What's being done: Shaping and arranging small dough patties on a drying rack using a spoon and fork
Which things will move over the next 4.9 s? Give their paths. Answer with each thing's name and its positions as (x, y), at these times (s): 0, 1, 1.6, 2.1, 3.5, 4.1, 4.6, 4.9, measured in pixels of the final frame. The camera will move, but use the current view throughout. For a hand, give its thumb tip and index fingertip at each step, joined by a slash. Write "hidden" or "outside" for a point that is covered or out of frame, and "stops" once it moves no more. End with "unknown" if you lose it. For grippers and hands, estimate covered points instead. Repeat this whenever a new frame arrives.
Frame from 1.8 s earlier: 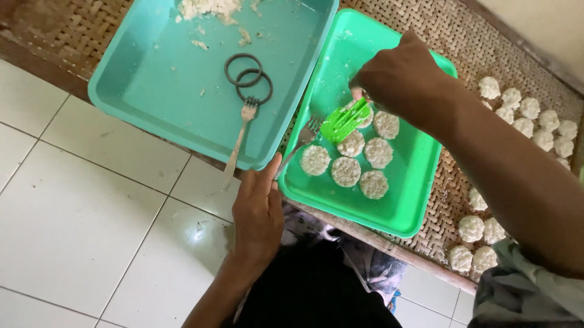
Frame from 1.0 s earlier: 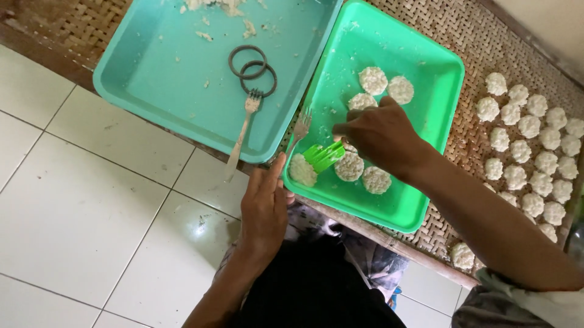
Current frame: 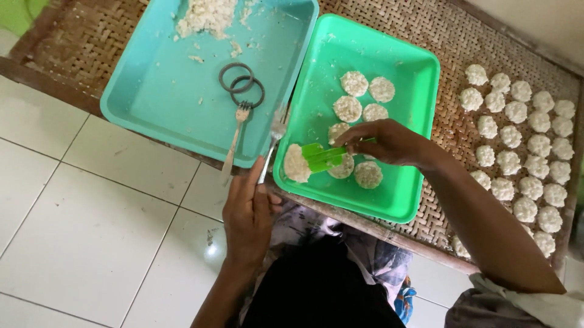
green plastic spatula: (327, 156) (476, 149) (475, 143) (471, 143) (491, 136) (488, 139) (489, 136) (495, 135)
metal fork: (274, 141) (466, 141) (456, 130) hidden (445, 134) (442, 126) (440, 128) (442, 118)
round white dough patty: (296, 163) (487, 126) (477, 123) (472, 124) (472, 127) (465, 128) (460, 128) (459, 127)
left hand: (258, 185)/(260, 157) (427, 158)/(459, 140) (425, 140)/(446, 131) (440, 140)/(456, 133) (419, 143)/(431, 137) (419, 130)/(431, 126) (420, 132)/(430, 128) (420, 125)/(430, 118)
right hand: (350, 149)/(337, 146) (473, 168)/(478, 153) (482, 163)/(478, 152) (480, 162)/(475, 152) (503, 160)/(500, 145) (503, 162)/(503, 150) (502, 160)/(502, 146) (512, 160)/(510, 146)

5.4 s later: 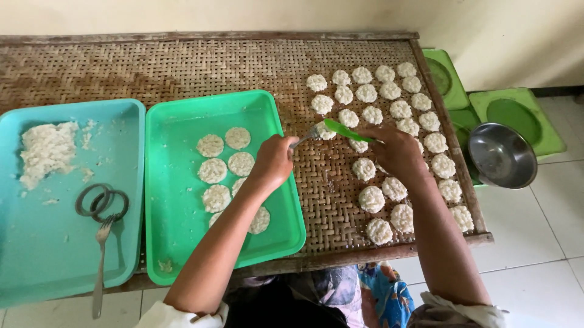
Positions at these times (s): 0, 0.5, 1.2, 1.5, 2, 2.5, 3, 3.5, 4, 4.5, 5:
green plastic spatula: (347, 131) (351, 124) (342, 129) (348, 122) (349, 127) (348, 131) (341, 130) (351, 135) (354, 127) (345, 118) (332, 123)
metal fork: (305, 138) (296, 128) (293, 130) (292, 130) (295, 132) (291, 134) (282, 139) (275, 144) (242, 157) (227, 169) (231, 168)
left hand: (290, 153)/(298, 142) (281, 145)/(289, 134) (279, 147)/(288, 136) (278, 148)/(288, 136) (279, 149)/(289, 137) (276, 151)/(286, 139) (267, 157)/(276, 144) (257, 166)/(267, 150) (226, 186)/(234, 165) (212, 201)/(221, 179) (217, 197)/(227, 175)
right hand: (370, 143)/(360, 132) (374, 137)/(366, 126) (367, 142)/(357, 131) (376, 138)/(364, 124) (375, 143)/(363, 130) (377, 146)/(362, 133) (367, 145)/(356, 132) (374, 151)/(368, 139) (378, 142)/(370, 132) (367, 118)/(373, 113) (362, 125)/(355, 121)

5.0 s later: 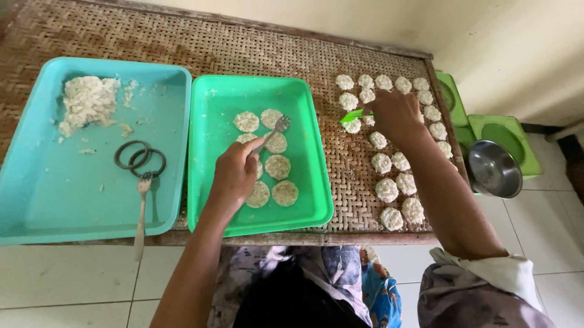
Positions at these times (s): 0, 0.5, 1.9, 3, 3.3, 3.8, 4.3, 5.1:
green plastic spatula: (354, 116) (368, 116) (325, 147) (295, 189) (293, 193) (288, 188) (272, 185) (277, 194)
metal fork: (272, 134) (284, 133) (202, 172) (213, 200) (219, 205) (222, 208) (218, 214) (218, 199)
round white dough patty: (257, 194) (257, 194) (257, 194) (257, 194) (257, 194) (257, 194) (251, 204) (248, 206)
left hand: (255, 158)/(267, 140) (265, 157)/(277, 139) (190, 209)/(190, 181) (194, 236)/(199, 212) (202, 241)/(204, 218) (201, 245)/(206, 224) (196, 250)/(209, 225) (193, 228)/(204, 209)
right hand: (381, 120)/(375, 116) (392, 117)/(385, 115) (345, 169)/(341, 144) (327, 189)/(311, 183) (319, 191)/(307, 187) (314, 178)/(305, 178) (298, 169)/(287, 172) (303, 188)/(287, 184)

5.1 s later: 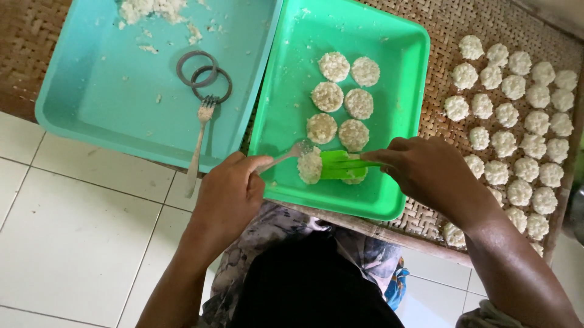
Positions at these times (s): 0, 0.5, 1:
metal fork: (286, 156) (291, 167) (281, 157)
left hand: (254, 181)/(268, 161) (254, 186)/(272, 174) (246, 174)/(263, 165)

